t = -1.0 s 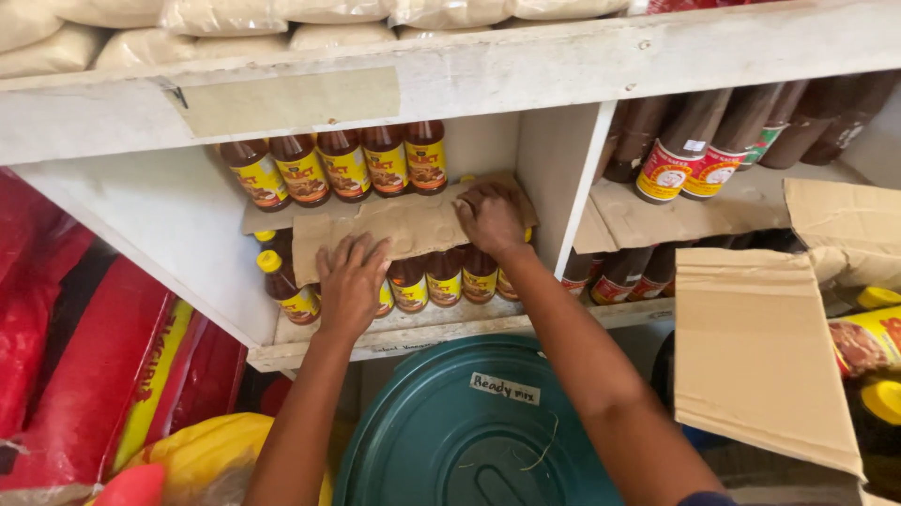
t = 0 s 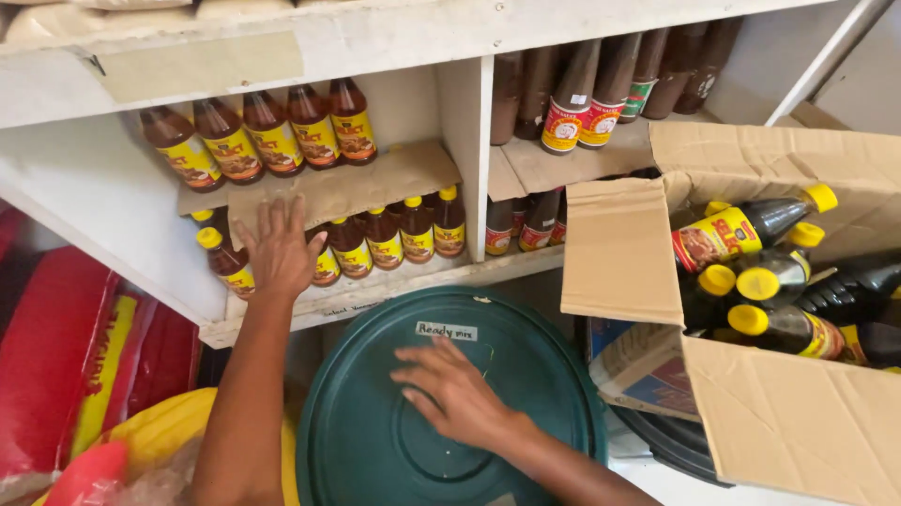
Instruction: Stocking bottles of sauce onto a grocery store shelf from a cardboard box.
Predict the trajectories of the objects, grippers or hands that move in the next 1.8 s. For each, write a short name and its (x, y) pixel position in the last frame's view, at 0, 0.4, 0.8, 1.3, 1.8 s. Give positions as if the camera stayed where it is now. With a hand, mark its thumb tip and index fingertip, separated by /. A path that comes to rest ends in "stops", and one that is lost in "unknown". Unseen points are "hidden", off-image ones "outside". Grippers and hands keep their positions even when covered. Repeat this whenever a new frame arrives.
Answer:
flat brown cardboard sheet: (345, 188) (383, 160) (383, 160) hidden hidden
dark ribbed sauce bottle with yellow cap: (852, 287) (852, 287) (852, 287) (852, 287) (860, 325)
left hand: (325, 233)/(301, 195) (416, 250)/(434, 222) (729, 279)/(759, 262) outside (896, 505)/outside
right hand: (413, 394)/(401, 375) outside/(571, 491) outside outside outside

